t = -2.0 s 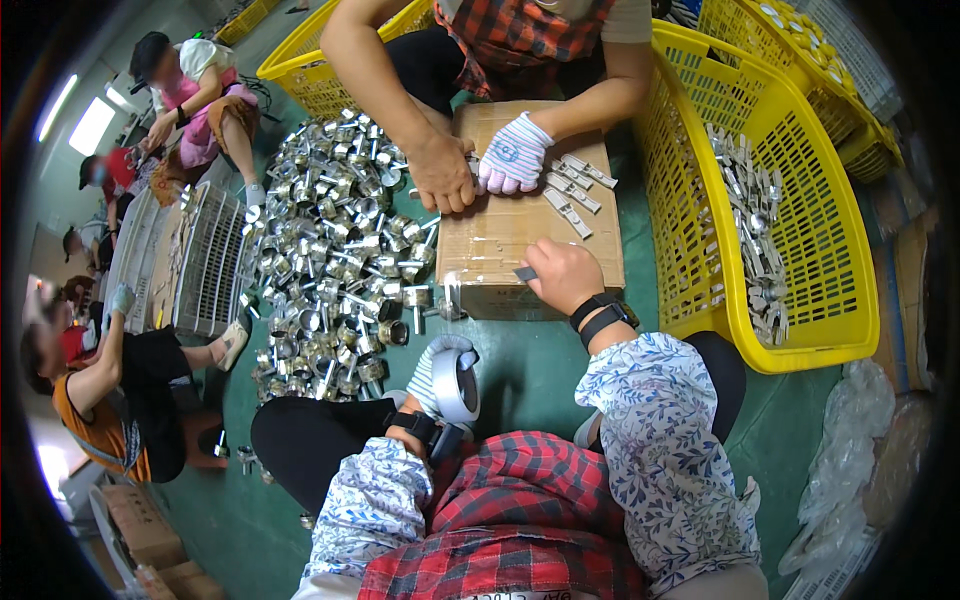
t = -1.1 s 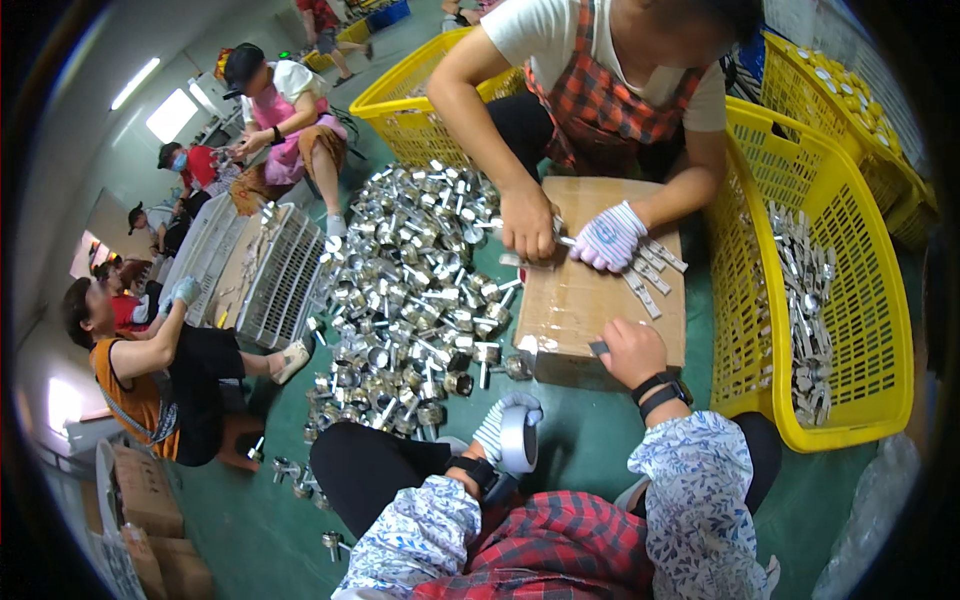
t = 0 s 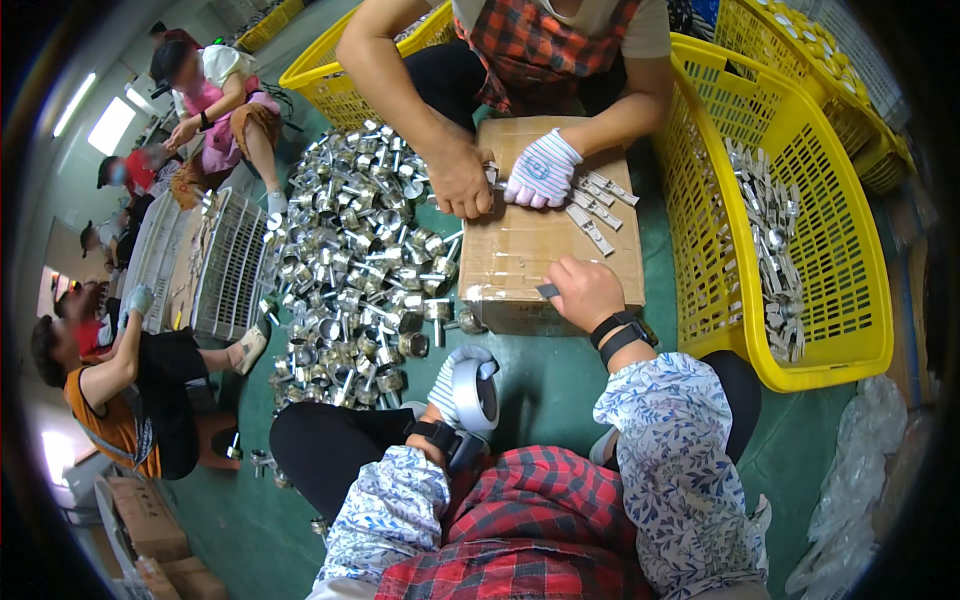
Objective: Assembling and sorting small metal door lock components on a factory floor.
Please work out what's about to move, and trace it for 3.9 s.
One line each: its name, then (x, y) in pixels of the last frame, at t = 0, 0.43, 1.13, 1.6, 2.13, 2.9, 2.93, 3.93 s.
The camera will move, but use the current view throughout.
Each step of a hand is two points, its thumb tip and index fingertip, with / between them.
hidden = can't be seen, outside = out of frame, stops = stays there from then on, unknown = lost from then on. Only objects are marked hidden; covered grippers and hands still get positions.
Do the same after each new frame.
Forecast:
roll of clear tape: (475, 394) (475, 394) (476, 394) (471, 393) (467, 392) (451, 308) (451, 307) (479, 418)
left hand: (481, 364)/(481, 355) (482, 361)/(483, 353) (481, 361)/(484, 354) (481, 360)/(483, 350) (476, 355)/(484, 348) (460, 277)/(477, 269) (465, 282)/(478, 272) (485, 395)/(487, 380)

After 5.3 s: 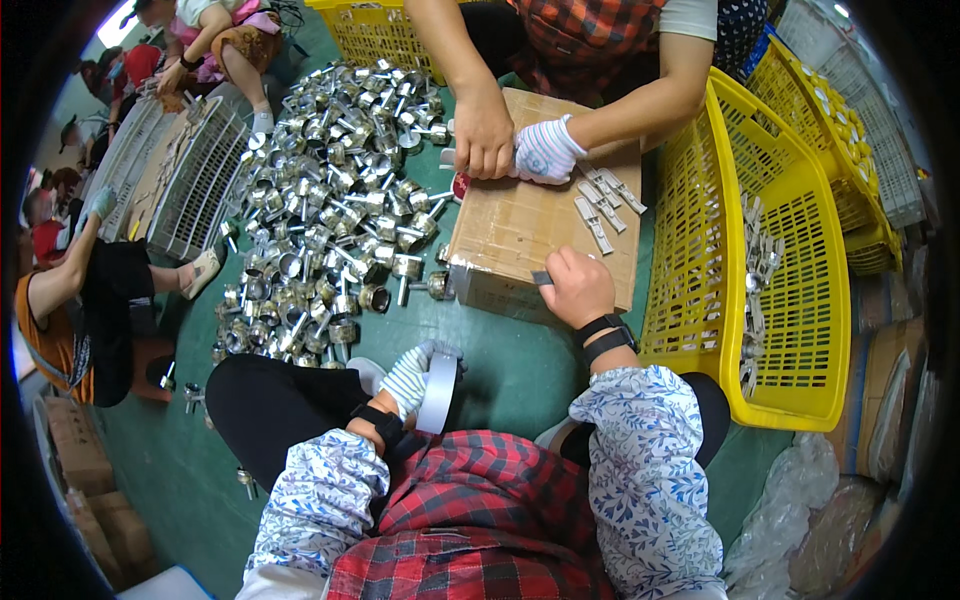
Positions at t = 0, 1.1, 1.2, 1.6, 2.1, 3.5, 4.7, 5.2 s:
roll of clear tape: (439, 393) (456, 399) (438, 373) (446, 326) (467, 347) (459, 373) (473, 216) (505, 181)
small dark cutting blade: (543, 277) (542, 277) (542, 276) (542, 279) (526, 263) hidden (521, 363) (515, 348)
left hand: (454, 361)/(458, 351) (469, 361)/(473, 348) (452, 330)/(461, 320) (460, 275)/(477, 280) (476, 323)/(476, 300) (457, 356)/(475, 332) (493, 183)/(490, 160) (507, 153)/(510, 135)
right hand: (547, 279)/(556, 269) (546, 278)/(554, 268) (545, 276)/(554, 267) (544, 278)/(553, 271) (525, 272)/(531, 258) (502, 298)/(499, 295) (541, 362)/(545, 358) (524, 355)/(532, 342)

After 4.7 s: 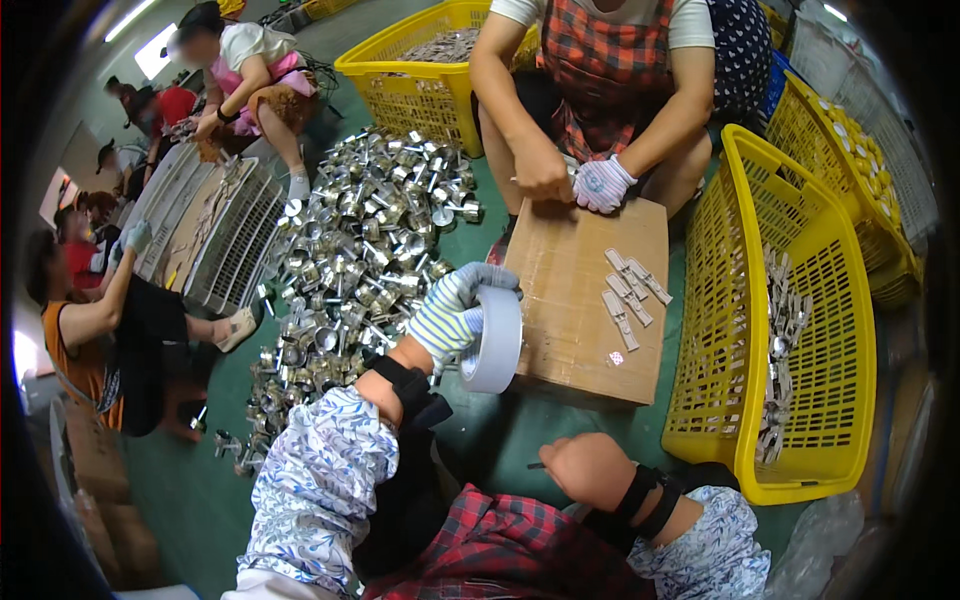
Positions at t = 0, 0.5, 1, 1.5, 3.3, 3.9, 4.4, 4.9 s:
roll of clear tape: (492, 339) (525, 291) (535, 283) stops
small dark cutting blade: (535, 465) (531, 450) (541, 395) (548, 387) stops
left hand: (511, 308)/(508, 280) (527, 264)/(530, 242) (530, 260)/(530, 238) (531, 258)/(529, 234) (534, 257)/(531, 237) (539, 259)/(536, 240) (544, 258)/(537, 239) (533, 257)/(538, 239)
right hand: (554, 464)/(559, 461) (540, 456)/(548, 446) (550, 403)/(557, 394) (556, 393)/(570, 389) stops

